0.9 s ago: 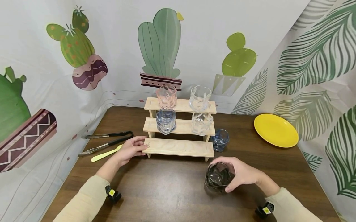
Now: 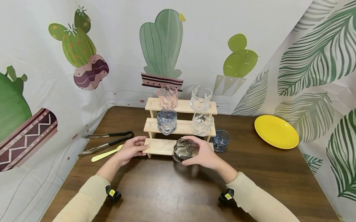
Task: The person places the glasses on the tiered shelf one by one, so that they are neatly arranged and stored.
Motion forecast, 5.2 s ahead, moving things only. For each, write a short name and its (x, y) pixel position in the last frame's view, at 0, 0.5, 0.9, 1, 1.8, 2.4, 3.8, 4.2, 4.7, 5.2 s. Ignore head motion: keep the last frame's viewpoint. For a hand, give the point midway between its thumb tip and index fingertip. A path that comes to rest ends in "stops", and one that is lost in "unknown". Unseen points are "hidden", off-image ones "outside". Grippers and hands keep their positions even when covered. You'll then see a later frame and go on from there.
dark smoky glass: (185, 151) (172, 147) (168, 146) (167, 146) stops
right hand: (182, 151) (169, 146) (167, 145) (166, 146) (170, 144) (191, 145) (223, 138) (222, 139) (223, 140) (228, 141)

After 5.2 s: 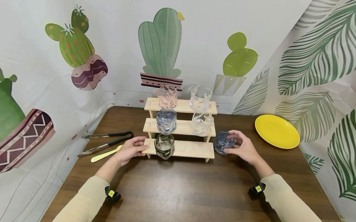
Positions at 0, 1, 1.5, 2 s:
blue glass: (225, 143) (222, 147) (209, 148) (203, 147)
right hand: (228, 141) (224, 145) (210, 147) (204, 146)

